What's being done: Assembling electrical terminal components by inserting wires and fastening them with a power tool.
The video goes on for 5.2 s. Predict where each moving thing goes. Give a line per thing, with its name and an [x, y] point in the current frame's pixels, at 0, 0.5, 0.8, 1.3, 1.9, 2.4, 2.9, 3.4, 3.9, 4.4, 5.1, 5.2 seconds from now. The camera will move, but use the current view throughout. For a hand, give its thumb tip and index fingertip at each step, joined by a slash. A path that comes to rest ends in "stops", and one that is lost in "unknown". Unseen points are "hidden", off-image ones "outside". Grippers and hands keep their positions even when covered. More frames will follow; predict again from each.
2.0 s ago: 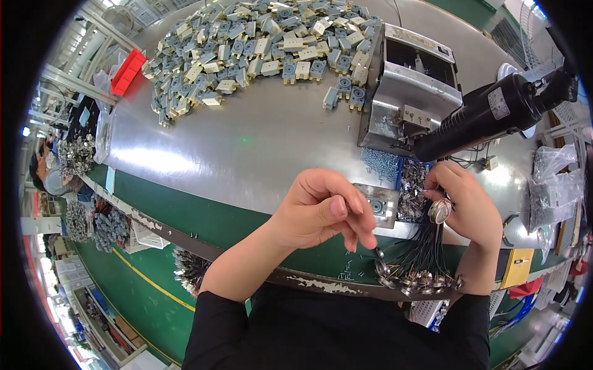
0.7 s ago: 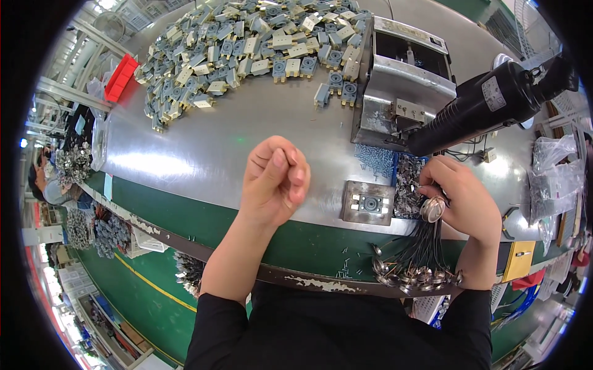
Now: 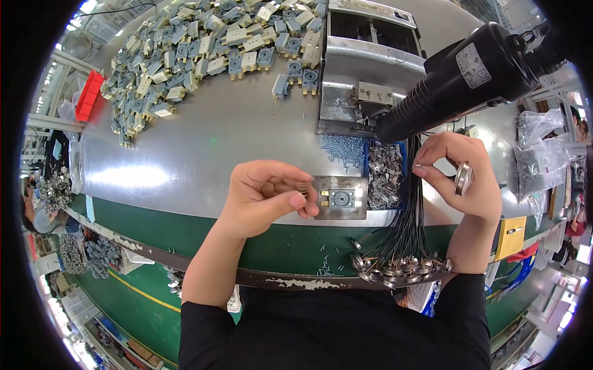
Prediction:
round metal capsule with black wire: [462, 179] [428, 194] [365, 196] [343, 196] [326, 201] stops
clear labeled plastic bag of springs: [541, 168] [541, 168] [541, 168] [541, 168] [541, 168] [541, 168] [541, 168] [541, 168] [541, 175] hidden [203, 250] [195, 244]
small metal coil spring: [302, 191] [293, 186] [287, 182] hidden hidden hidden hidden hidden hidden hidden hidden hidden
left hand: [296, 192]/[304, 183] [280, 190]/[289, 184] [277, 181]/[293, 166] [260, 186]/[273, 177] [214, 157]/[221, 172] [198, 162]/[209, 158] [216, 179]/[221, 188] [174, 210]/[185, 217] [193, 225]/[193, 217] [292, 232]/[315, 225] [204, 277]/[208, 273] [200, 271]/[201, 274]
right hand: [422, 172]/[428, 168] [411, 189]/[406, 182] [408, 195]/[394, 187] [393, 203]/[386, 180] [476, 358]/[465, 327] unknown

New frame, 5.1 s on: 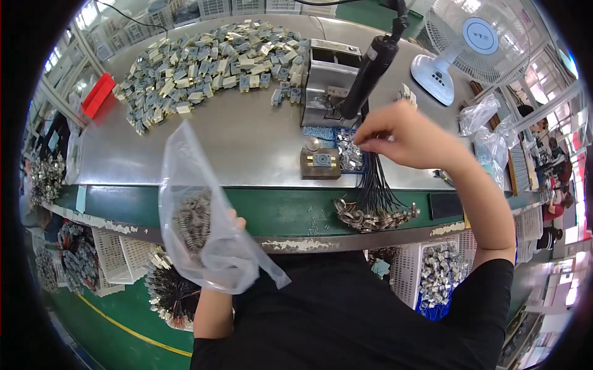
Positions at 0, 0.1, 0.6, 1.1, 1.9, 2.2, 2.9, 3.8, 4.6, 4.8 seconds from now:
clear labeled plastic bag of springs: [204, 220] [196, 218] [261, 212] [260, 213] [247, 212] [250, 214] [207, 224] [167, 214] [162, 217] [160, 219]
handful of small metal springs: hidden hidden hidden hidden hidden hidden [212, 154] [252, 99] [255, 110] [255, 110]
left hand: [209, 227]/[214, 224] [205, 224]/[204, 230] [202, 241]/[227, 198] [216, 244]/[238, 206] [200, 238]/[230, 206] [201, 238]/[230, 209] [161, 246]/[175, 208] [136, 254]/[144, 228] unknown
right hand: [368, 148]/[360, 138] [364, 156]/[357, 147] [329, 208]/[315, 200] [263, 241]/[210, 200] [232, 260]/[215, 220] [233, 256]/[221, 220] [197, 164]/[195, 150] [241, 97]/[241, 84] [252, 99]/[255, 91] [251, 106]/[260, 98]

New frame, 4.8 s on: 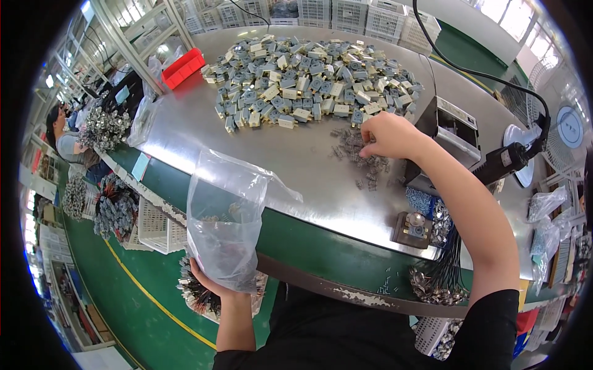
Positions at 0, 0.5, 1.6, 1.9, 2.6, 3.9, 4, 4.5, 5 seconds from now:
clear labeled plastic bag of springs: [228, 222] [226, 202] [557, 252] [547, 238] stops
small metal coil spring: hidden hidden hidden hidden hidden [421, 229] [424, 236] [429, 246] [433, 261]
small metal coil spring: hidden hidden hidden hidden hidden [447, 252] [448, 255] [450, 273] [449, 257]
left hand: [192, 258]/[204, 232] [239, 246]/[256, 227] [323, 210]/[333, 207] [326, 196]/[335, 198] [387, 187]/[386, 181] [419, 223]/[422, 223] [423, 229]/[425, 226] [430, 245]/[430, 244] [428, 253]/[435, 258]
right hand: [364, 149]/[374, 142] [350, 299]/[328, 223] [559, 252]/[560, 258] [559, 235]/[562, 233] [445, 227]/[447, 210] [437, 263]/[445, 242] [438, 268]/[447, 249] [437, 277]/[449, 260] [438, 267]/[450, 247]

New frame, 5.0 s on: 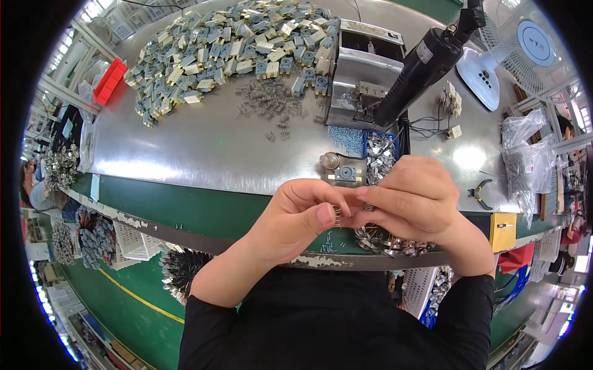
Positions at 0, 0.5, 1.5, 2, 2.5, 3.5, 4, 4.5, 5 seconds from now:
small metal coil spring: [336, 215] [356, 215] hidden hidden hidden [323, 190] [337, 204] [334, 204] [332, 208]
small metal coil spring: [369, 205] hidden hidden hidden [370, 218] hidden hidden [403, 198] [394, 201]
left hand: [322, 206]/[342, 209] [348, 213]/[358, 206] [335, 204]/[359, 203] [342, 209]/[363, 201] [341, 211]/[365, 204] [315, 187]/[335, 190] [333, 211]/[351, 205] [323, 201]/[350, 212] [321, 207]/[340, 216]
right hand: [359, 220]/[364, 191] [351, 217]/[351, 180] [357, 214]/[355, 199] [360, 219]/[359, 204] [360, 222]/[359, 204] [360, 206]/[367, 187] [364, 214]/[373, 205] [388, 199]/[381, 188] [371, 210]/[372, 196]

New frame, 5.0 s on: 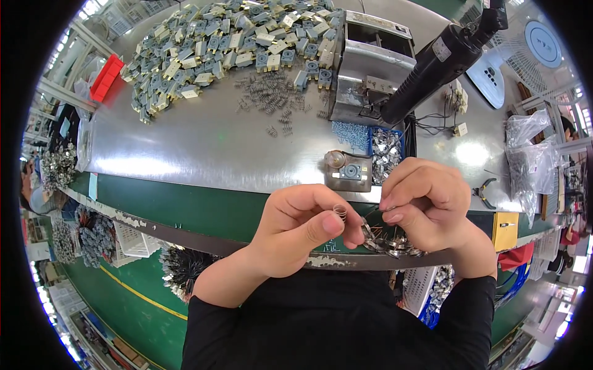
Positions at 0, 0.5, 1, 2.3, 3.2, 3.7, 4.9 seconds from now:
small metal coil spring: [339, 214] [339, 211] hidden [306, 193] [343, 225] [360, 239] hidden
small metal coil spring: [404, 206] [394, 209] [384, 212] [383, 206] [383, 235] [383, 251] hidden
left hand: [328, 214]/[347, 221] [331, 212]/[348, 220] [322, 206]/[340, 230] [282, 189]/[324, 190] [310, 204]/[330, 215] [359, 251]/[363, 239] [342, 263]/[350, 257]
right hand: [379, 214]/[381, 201] [382, 209]/[375, 206] [372, 215]/[373, 202] [373, 213]/[368, 196] [362, 241]/[372, 224] [364, 278]/[375, 234] [383, 270]/[387, 266]

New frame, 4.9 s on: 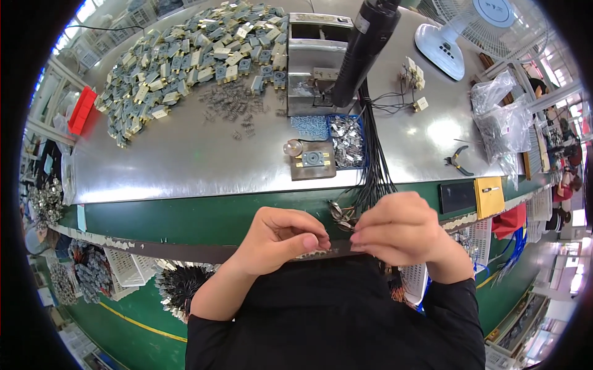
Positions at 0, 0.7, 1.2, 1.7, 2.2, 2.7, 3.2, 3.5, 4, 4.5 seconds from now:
small metal coil spring: hidden hidden hidden hidden [338, 215] [334, 235] [330, 255] [339, 244] [341, 233] [331, 238]
small metal coil spring: hidden [379, 222] [376, 228] [374, 231] [369, 225] [365, 232] [354, 245] [359, 240] [360, 236] [345, 238]
left hand: [314, 242]/[323, 237] [333, 234]/[346, 219] [353, 237]/[367, 215] [351, 242]/[365, 221] [334, 226]/[344, 199] [337, 245]/[336, 230] [335, 265]/[331, 242] [343, 264]/[337, 229] [343, 243]/[336, 219] [339, 236]/[331, 224]
right hand: [358, 243]/[357, 236] [377, 221]/[381, 210] [368, 225]/[372, 216] [365, 228]/[369, 221] [362, 222]/[366, 217] [352, 233]/[359, 225] [345, 244]/[348, 233] [347, 244]/[350, 230] [349, 237]/[349, 224] [335, 239]/[340, 227]

